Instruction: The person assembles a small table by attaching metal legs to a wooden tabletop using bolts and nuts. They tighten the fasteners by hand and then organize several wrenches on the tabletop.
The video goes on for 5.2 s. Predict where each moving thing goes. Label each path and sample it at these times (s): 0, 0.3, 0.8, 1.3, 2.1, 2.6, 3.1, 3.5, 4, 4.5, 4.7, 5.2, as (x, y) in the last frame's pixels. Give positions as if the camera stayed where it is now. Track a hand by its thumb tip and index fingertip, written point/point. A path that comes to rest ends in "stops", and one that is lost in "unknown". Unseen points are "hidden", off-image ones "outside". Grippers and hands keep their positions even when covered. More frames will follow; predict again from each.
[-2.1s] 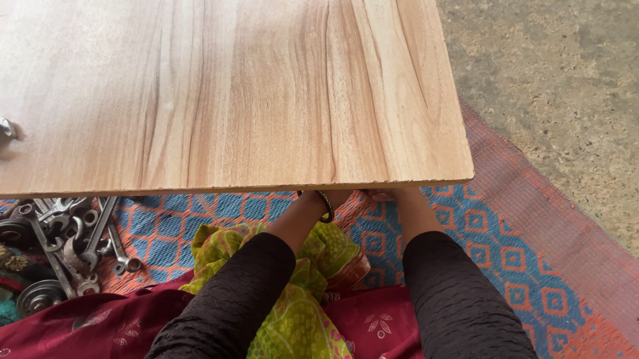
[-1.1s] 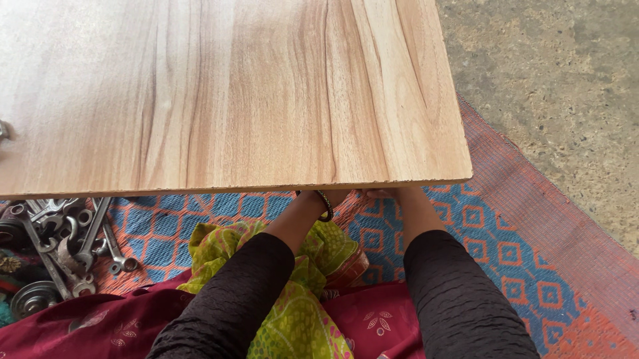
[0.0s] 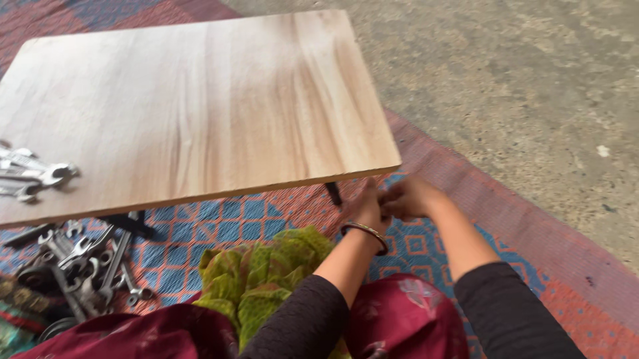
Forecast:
small wooden table with black metal legs: (190, 112) (190, 112) (190, 112) (190, 112) (190, 112) (208, 105) (194, 110) (188, 108) (188, 105) (191, 106) (191, 106) (219, 112)
black round foot cap: hidden hidden (435, 130) (412, 127) (370, 92) (352, 100) (349, 100) (362, 98) (385, 100) (400, 118) (377, 123) (356, 119)
left hand: (368, 179)/(392, 191) (462, 145)/(462, 150) (387, 84)/(357, 51) (388, 86)/(360, 49) (367, 80)/(352, 53) (232, 133)/(188, 102) (224, 139)/(180, 110) (229, 138)/(185, 107) (239, 131)/(196, 99) (386, 62)/(375, 37) (388, 52)/(375, 53) (386, 51)/(377, 56)
right hand: (384, 211)/(380, 208) (446, 169)/(442, 167) (441, 130)/(438, 124) (416, 127)/(415, 124) (376, 95)/(377, 90) (353, 102)/(355, 99) (350, 104)/(353, 100) (366, 100)/(367, 95) (393, 102)/(389, 98) (405, 119)/(406, 120) (381, 122)/(382, 122) (346, 111)/(348, 115)

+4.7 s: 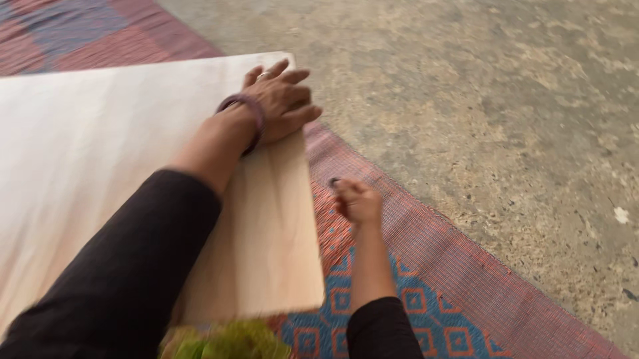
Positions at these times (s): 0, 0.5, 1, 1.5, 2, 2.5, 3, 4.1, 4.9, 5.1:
small wooden table with black metal legs: (115, 184) (144, 185) (152, 172) (154, 171) (154, 172) (150, 169) (151, 166) (146, 152) (132, 166) (139, 168)
black round foot cap: (333, 183) (313, 174) (297, 167) (296, 167) (296, 164) stops
left hand: (317, 113)/(307, 111) (319, 108)/(312, 112) (317, 110)/(312, 111) (320, 112)/(315, 115) (320, 111)/(316, 113) (318, 107)/(314, 111) (319, 112)/(313, 113) (312, 96)/(310, 96) (296, 76)/(290, 81) (298, 75)/(292, 82)
right hand: (337, 182)/(340, 181) (303, 164)/(306, 167) (306, 165)/(304, 164) (299, 164)/(300, 166) (305, 157)/(300, 161) (300, 166)/(300, 158) (296, 168)/(299, 159) (294, 165)/(299, 156) stops

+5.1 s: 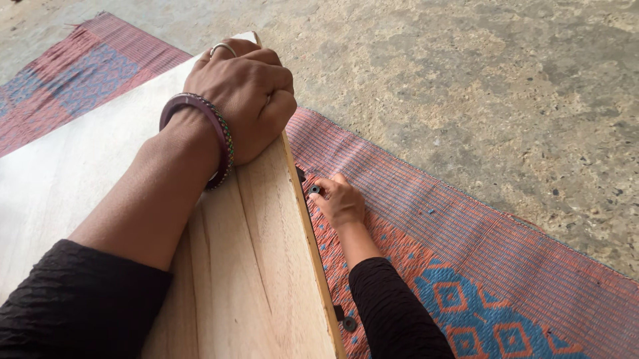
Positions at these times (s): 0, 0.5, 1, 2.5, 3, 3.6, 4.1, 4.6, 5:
small wooden table with black metal legs: (145, 239) (151, 231) (146, 219) (149, 215) (141, 213) (154, 217) (154, 213) (118, 234) (118, 234)
left hand: (283, 100)/(280, 109) (295, 106)/(291, 114) (304, 112)/(302, 117) (317, 123)/(314, 124) (308, 119)/(306, 124) (315, 128)/(314, 129) (322, 124)/(322, 117) (302, 184)/(266, 120) outside
right hand: (310, 196)/(317, 185) (311, 194)/(315, 183) (313, 194)/(316, 185) (307, 192)/(315, 188) (312, 194)/(316, 187) (318, 192)/(316, 185) (341, 198)/(330, 182) (412, 251)/(401, 226) outside

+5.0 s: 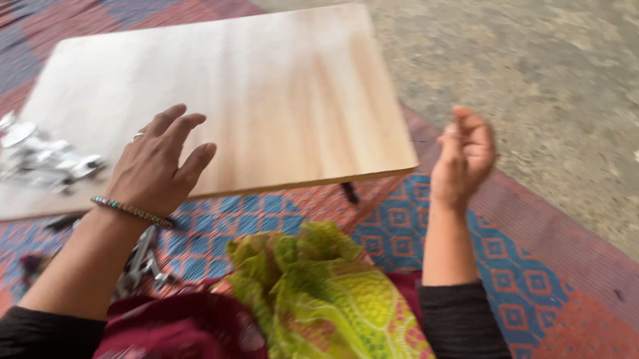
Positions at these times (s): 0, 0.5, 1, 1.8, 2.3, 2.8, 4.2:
folded teal, red and black cloth: hidden outside outside (40, 299) outside stops
left hand: (211, 148)/(198, 117) (87, 221)/(87, 227) (101, 255)/(106, 254) (61, 319)/(13, 318) (17, 330)/(20, 314) (102, 305)/(96, 296) (258, 229)/(263, 228)
right hand: (453, 125)/(456, 110) (236, 206)/(229, 203) (155, 255)/(152, 246) (105, 301)/(101, 293) (140, 307)/(135, 292) (134, 301)/(134, 293) (274, 226)/(271, 223)

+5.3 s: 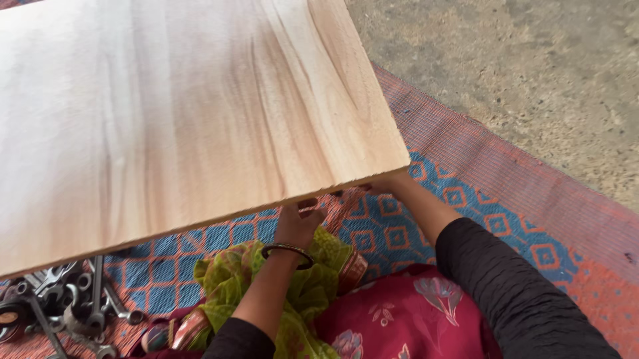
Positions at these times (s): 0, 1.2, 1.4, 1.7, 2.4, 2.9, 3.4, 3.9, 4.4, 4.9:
small wooden table with black metal legs: (180, 110) (198, 133) (201, 134) (200, 134) (195, 128) (194, 126) (201, 132) (206, 136) (210, 140) (210, 140)
right hand: (352, 169)/(352, 167) (353, 160)/(340, 162) (355, 159)/(341, 162) (360, 156)/(342, 160) (357, 163)/(347, 167) (348, 171)/(343, 167) (356, 158)/(340, 161) (352, 156)/(337, 159) (351, 147)/(336, 151) (349, 145)/(336, 150)

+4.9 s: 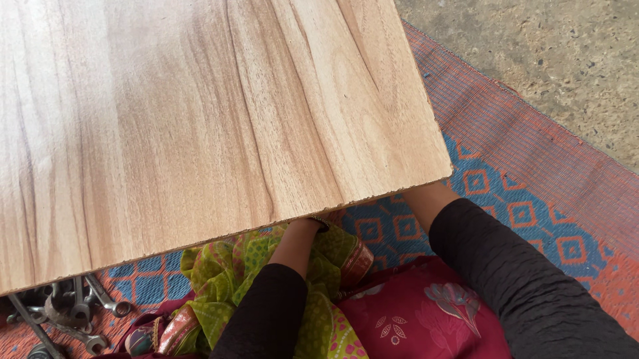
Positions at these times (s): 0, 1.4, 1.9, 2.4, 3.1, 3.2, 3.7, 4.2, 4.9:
small wooden table with black metal legs: (205, 110) (165, 89) (24, 119) outside outside outside outside outside outside
right hand: (369, 127)/(351, 130) (403, 102)/(388, 105) (374, 99)/(403, 39) (376, 103)/(408, 35) (514, 126)/(436, 89) (517, 132)/(434, 94) (512, 136)/(434, 86) (411, 142)/(422, 80) (390, 129)/(392, 59)

